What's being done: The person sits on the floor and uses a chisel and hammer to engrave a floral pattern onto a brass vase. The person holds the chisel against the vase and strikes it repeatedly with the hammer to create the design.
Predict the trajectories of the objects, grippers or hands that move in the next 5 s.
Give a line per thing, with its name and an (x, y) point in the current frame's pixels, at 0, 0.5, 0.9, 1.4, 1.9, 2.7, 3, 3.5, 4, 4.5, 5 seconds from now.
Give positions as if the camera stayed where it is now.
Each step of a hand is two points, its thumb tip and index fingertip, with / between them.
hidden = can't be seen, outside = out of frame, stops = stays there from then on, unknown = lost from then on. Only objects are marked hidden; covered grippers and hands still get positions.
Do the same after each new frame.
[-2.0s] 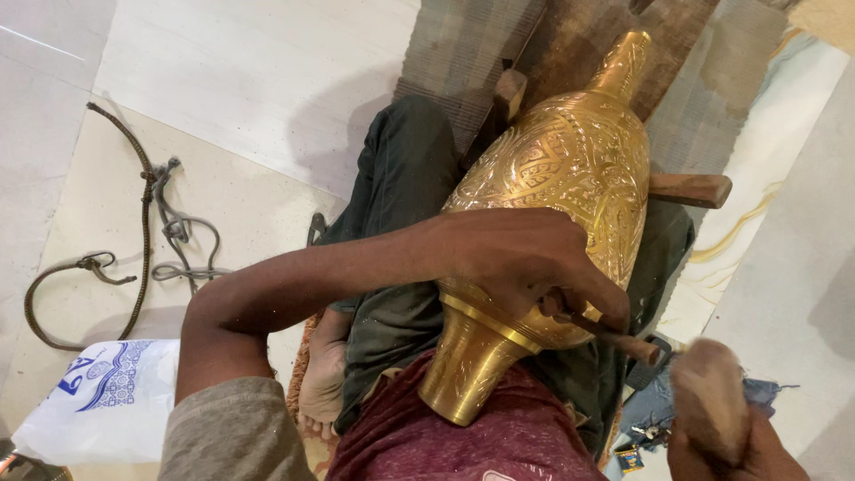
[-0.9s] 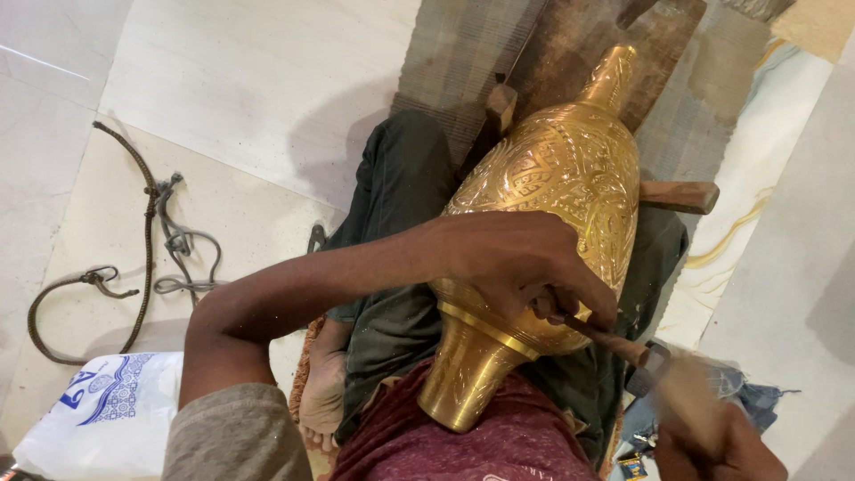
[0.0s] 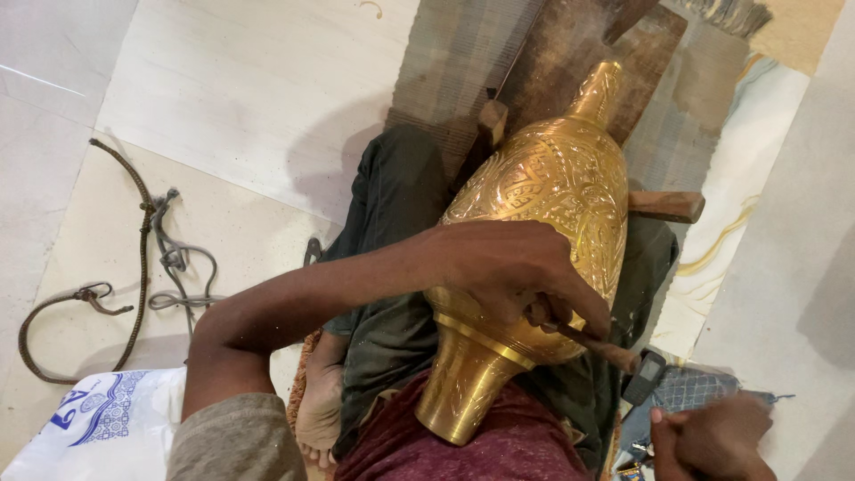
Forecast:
metal engraving chisel: (590, 343) (591, 344) (590, 342) (587, 338) (582, 335) (580, 331) (580, 334) (573, 328) (574, 323) (572, 320) (495, 237)
wooden stick mallet: (721, 438) (743, 461) (760, 451) (707, 431) (733, 441) (735, 436) (743, 447) (683, 408) (744, 456) (677, 406) (661, 350)
left hand: (551, 339)/(603, 335) (546, 336)/(596, 337) (532, 325)/(593, 332) (537, 323)/(598, 328) (529, 322)/(599, 324) (520, 339)/(590, 321) (529, 326)/(600, 320) (521, 323)/(584, 318) (516, 323)/(592, 307) (519, 306)/(582, 311) (511, 265)/(509, 219)
right hand: (655, 424)/(670, 429) (665, 406)/(677, 414) (663, 407)/(689, 412) (671, 406)/(686, 406) (664, 412)/(684, 418) (659, 421)/(679, 418) (654, 421)/(676, 417) (649, 407)/(660, 413) (660, 398)/(672, 416) (666, 428)/(681, 412) (594, 392)/(611, 370)

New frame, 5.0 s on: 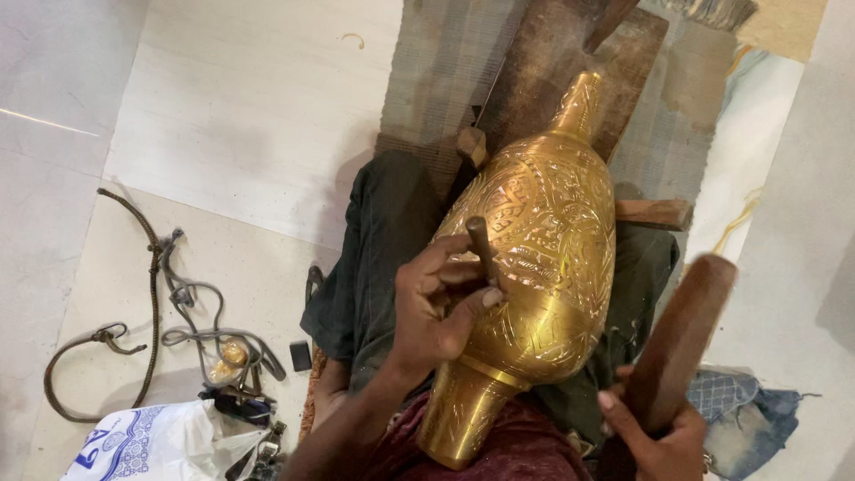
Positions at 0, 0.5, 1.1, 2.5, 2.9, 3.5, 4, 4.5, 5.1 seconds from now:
metal engraving chisel: (485, 258) (486, 283) (494, 278) (496, 278) (496, 276) (498, 279) (500, 279) (499, 285) (497, 286)
wooden stick mallet: (672, 354) (588, 258) (586, 219) (625, 252) (633, 243) (650, 232) (644, 262) (653, 256) (653, 273)
left hand: (502, 285)/(497, 240) (478, 310)/(483, 268) (483, 316)/(487, 262) (485, 314)/(486, 261) (482, 310)/(492, 263) (485, 322)/(483, 264) (485, 310)/(491, 270) (478, 328)/(488, 276) (479, 309)/(489, 274)
right hand: (606, 401)/(623, 377) (658, 330)/(633, 234) (718, 290)/(627, 208) (735, 305)/(649, 209) (752, 310)/(665, 215) (750, 315)/(674, 214) (758, 320)/(673, 227) (752, 337)/(677, 236) (758, 358)/(679, 255)

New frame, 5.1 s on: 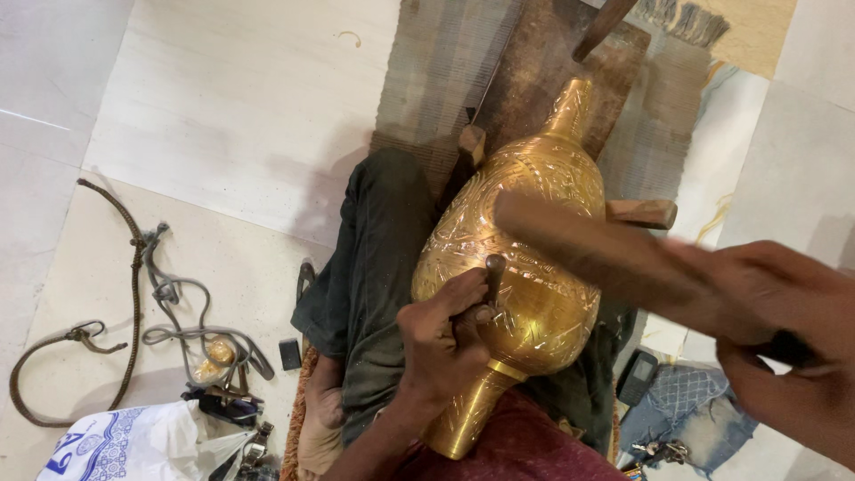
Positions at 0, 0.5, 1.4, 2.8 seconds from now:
wooden stick mallet: (639, 270) (649, 283) (640, 300) (700, 265)
left hand: (473, 305)/(484, 271) (466, 316)/(482, 281) (469, 332)/(482, 276) (470, 308)/(483, 281)
right hand: (735, 349)/(663, 253) (731, 355)/(675, 252) (736, 354)/(683, 265) (736, 353)/(670, 271)

